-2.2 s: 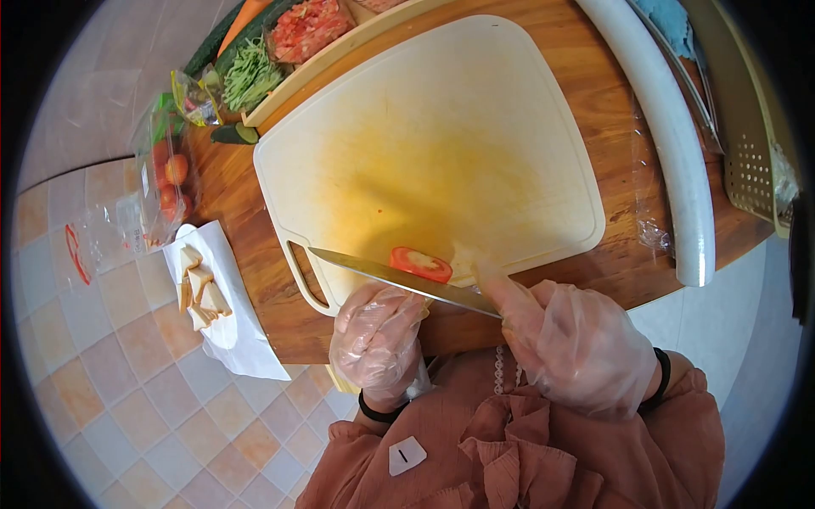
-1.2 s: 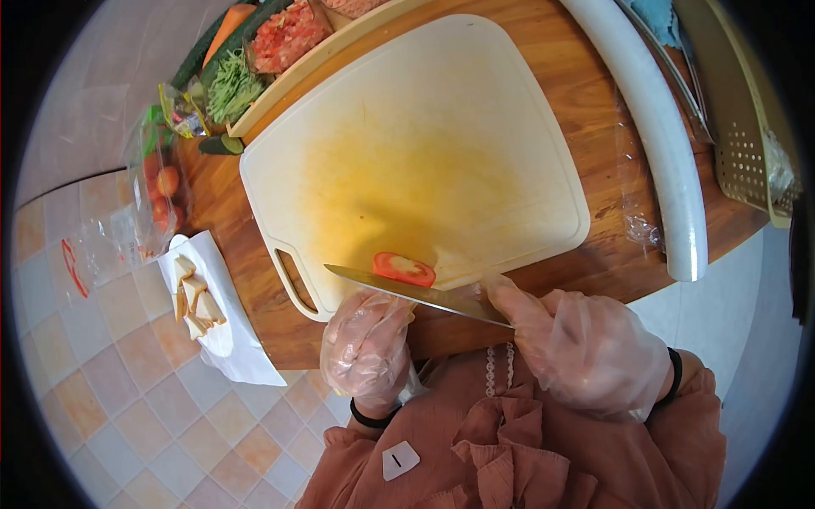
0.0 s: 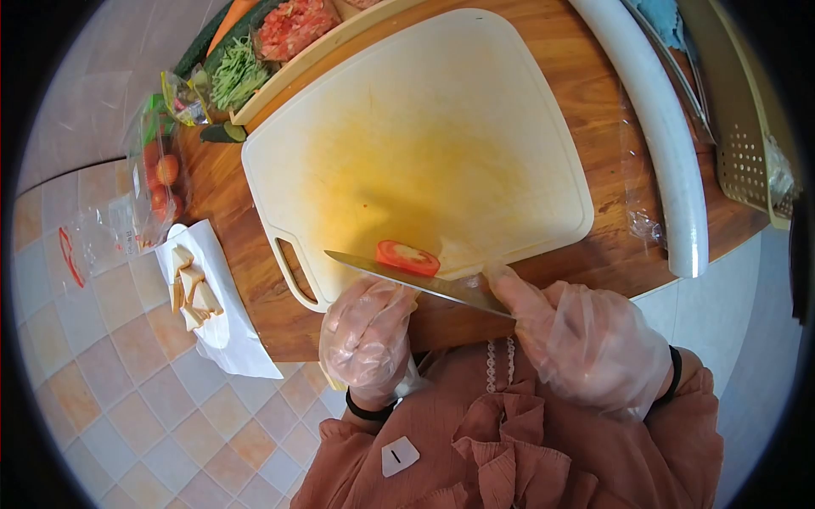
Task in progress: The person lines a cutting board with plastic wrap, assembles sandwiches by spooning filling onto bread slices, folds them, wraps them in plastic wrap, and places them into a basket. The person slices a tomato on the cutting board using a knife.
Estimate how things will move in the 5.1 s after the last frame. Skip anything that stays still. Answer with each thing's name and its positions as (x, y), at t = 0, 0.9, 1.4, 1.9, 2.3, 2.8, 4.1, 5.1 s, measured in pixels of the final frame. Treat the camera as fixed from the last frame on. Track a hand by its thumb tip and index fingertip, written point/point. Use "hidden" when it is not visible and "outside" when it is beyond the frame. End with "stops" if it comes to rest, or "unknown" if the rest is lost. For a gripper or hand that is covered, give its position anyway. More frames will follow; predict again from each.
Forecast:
kitchen knife: (436, 286) (436, 279) (434, 277) (438, 276) (445, 274) (445, 270) (436, 261) (442, 265)
tomato chunk: hidden (400, 280) (401, 278) (400, 279) (398, 277) (401, 277) (414, 269) (407, 266)
left hand: (405, 302)/(407, 295) (402, 300)/(412, 291) (401, 299)/(412, 292) (405, 296)/(410, 291) (405, 295)/(410, 289) (406, 295)/(412, 293) (414, 285)/(413, 272) (409, 282)/(410, 267)
right hand: (544, 326)/(509, 271) (540, 331)/(509, 270) (536, 326)/(502, 268) (536, 323)/(503, 269) (548, 328)/(511, 267) (539, 326)/(505, 257) (517, 317)/(484, 252) (521, 324)/(519, 302)

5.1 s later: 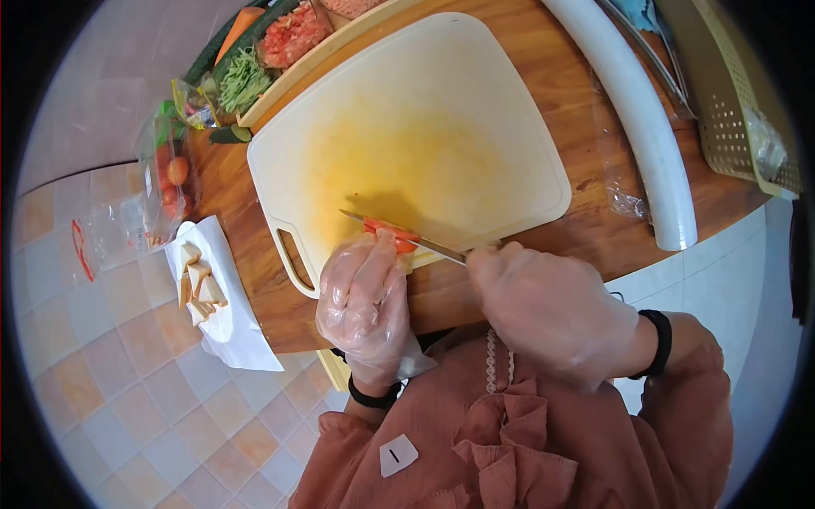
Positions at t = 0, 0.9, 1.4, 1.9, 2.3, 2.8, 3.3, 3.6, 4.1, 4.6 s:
kitchen knife: (425, 243) (454, 259) (471, 242) (459, 136) (390, 110) (353, 164) (351, 169) (352, 167) (353, 158) (354, 154)
tomato chunk: (392, 243) (395, 252) (385, 252) (369, 246) (334, 266) (344, 257) (378, 283) (354, 270) (228, 193) (225, 190)
tomato slices: (392, 229) (392, 229) (392, 229) (392, 229) (392, 229) (400, 236) (408, 234) (410, 230) (413, 225) (414, 223)
left hand: (396, 261)/(392, 241) (397, 264)/(392, 249) (415, 254)/(367, 230) (399, 254)/(346, 219) (347, 276)/(320, 230) (359, 269)/(337, 219) (402, 281)/(365, 235) (375, 273)/(348, 233) (240, 194)/(220, 181) (245, 169)/(215, 152)
right hand: (504, 300)/(501, 277) (526, 310)/(529, 294) (521, 281)/(536, 272) (517, 191)/(534, 186) (432, 134)/(456, 134) (388, 220)/(408, 176) (395, 223)/(407, 179) (396, 221)/(405, 170) (398, 208)/(411, 169) (404, 199)/(425, 173)

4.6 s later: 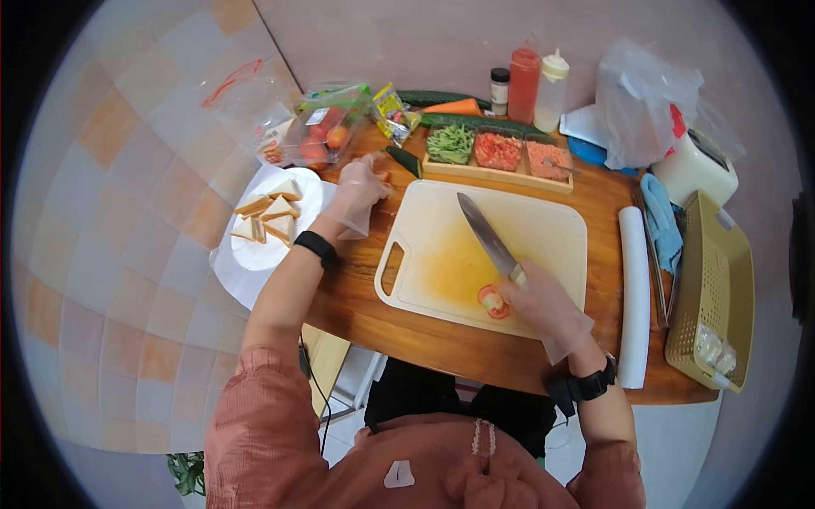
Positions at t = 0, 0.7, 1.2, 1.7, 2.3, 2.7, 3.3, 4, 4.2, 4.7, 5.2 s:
kitchen knife: (492, 243) (500, 240) (527, 226) (518, 231) (498, 270) (494, 271) (497, 277) (494, 277) (496, 278) (502, 281) (505, 283)
left hand: (389, 188)/(381, 158) (463, 286)/(476, 248) (503, 306)/(510, 280) (457, 301)/(481, 273) (460, 335)/(480, 309) (452, 333)/(483, 303) (459, 328)/(477, 304) (453, 329)/(488, 303) (453, 330)/(488, 303) (456, 328)/(481, 308) (456, 324)/(480, 307)
right hand: (501, 284)/(514, 281) (504, 276)/(508, 272) (533, 251)/(526, 270) (521, 261)/(524, 266) (529, 294)/(528, 293) (525, 300)/(524, 283) (528, 307)/(528, 292) (536, 319)/(535, 311) (535, 320)/(535, 313) (540, 323)/(537, 314) (543, 327)/(541, 318)

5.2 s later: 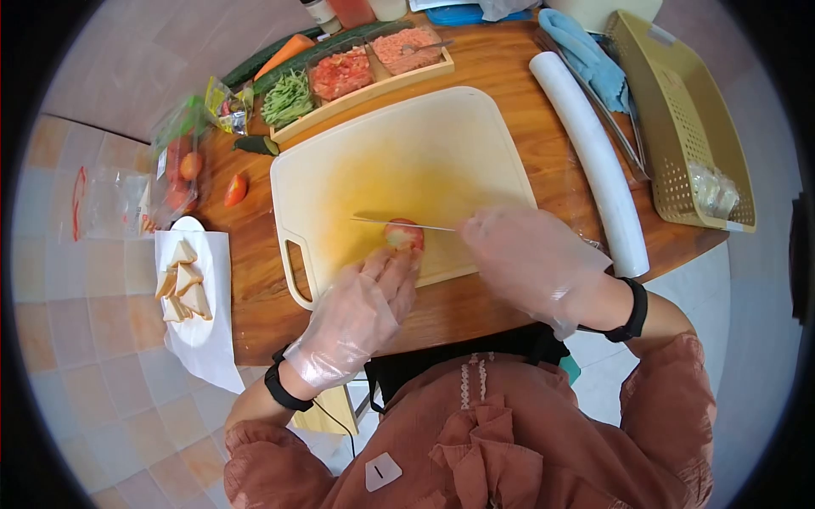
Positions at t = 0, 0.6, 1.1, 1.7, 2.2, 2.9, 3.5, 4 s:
right hand: (492, 255)/(484, 245) (498, 255)/(493, 244) (501, 260)/(481, 235) (502, 260)/(492, 246) (493, 259)/(471, 230) (496, 261)/(467, 231) (478, 260)/(468, 246) (476, 259)/(465, 246)

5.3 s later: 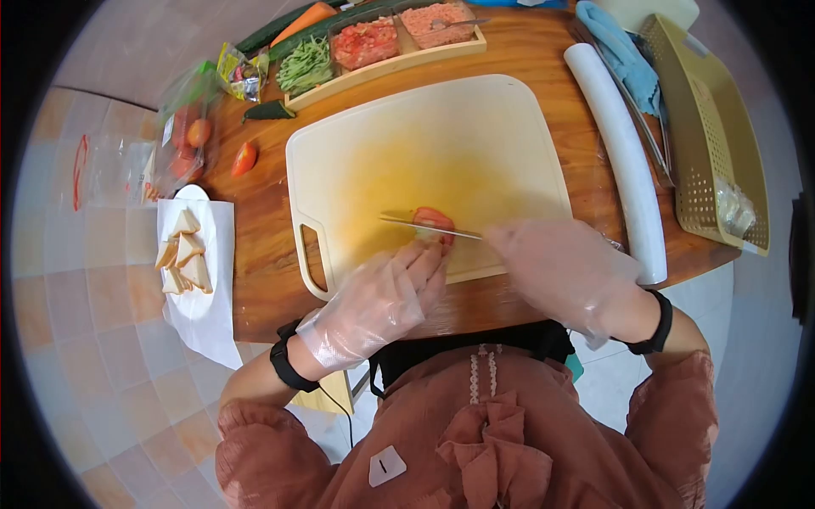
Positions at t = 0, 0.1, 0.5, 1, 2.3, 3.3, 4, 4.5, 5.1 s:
kitchen knife: (446, 230) (457, 233) (452, 224) (449, 235) (463, 239) (449, 239) (469, 247) (462, 245) (479, 241)
left hand: (414, 291)/(444, 252) (416, 292)/(445, 255) (411, 298)/(442, 258) (413, 300)/(443, 260) (413, 298)/(441, 261) (413, 305)/(443, 270) stops
right hand: (513, 257)/(504, 247) (528, 261)/(519, 251) (519, 265)/(508, 251) (526, 264)/(516, 253) (531, 275)/(525, 261) (518, 275)/(511, 263) (536, 286)/(528, 268) (530, 286)/(516, 264) (546, 291)/(541, 279)

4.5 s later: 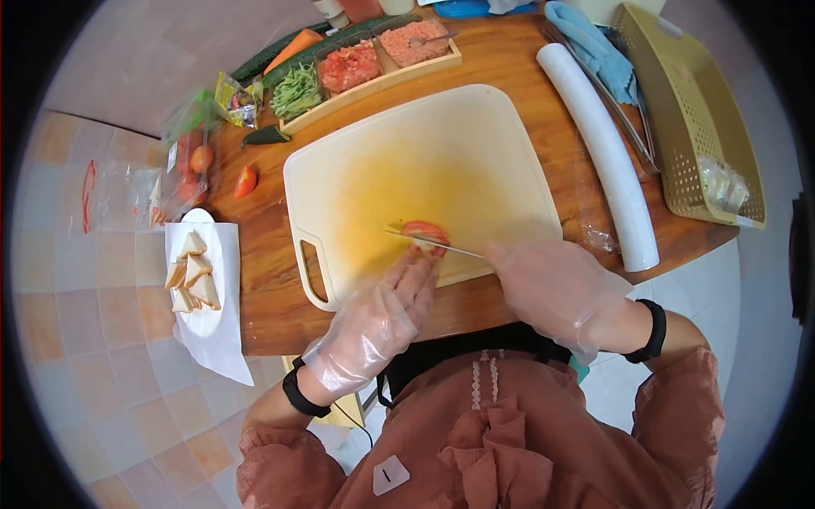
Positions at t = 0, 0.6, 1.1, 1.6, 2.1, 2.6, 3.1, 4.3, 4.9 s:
kitchen knife: (450, 248) (466, 244) (458, 251) (447, 250) (442, 249) (464, 246) (457, 257) (452, 253) (447, 257)
left hand: (408, 308)/(428, 272) (407, 314)/(430, 272) (409, 312)/(430, 276) (411, 312)/(432, 277) (411, 310)/(430, 277) (408, 313)/(427, 277) (407, 316)/(427, 278) (406, 308)/(422, 280) (396, 320)/(417, 290)
right hand: (518, 282)/(503, 263) (536, 287)/(530, 275) (529, 291)/(522, 278) (519, 288)/(512, 275) (513, 286)/(506, 270) (530, 292)/(521, 276) (528, 291)/(522, 279) (519, 297)/(509, 278) (517, 300)/(514, 287)

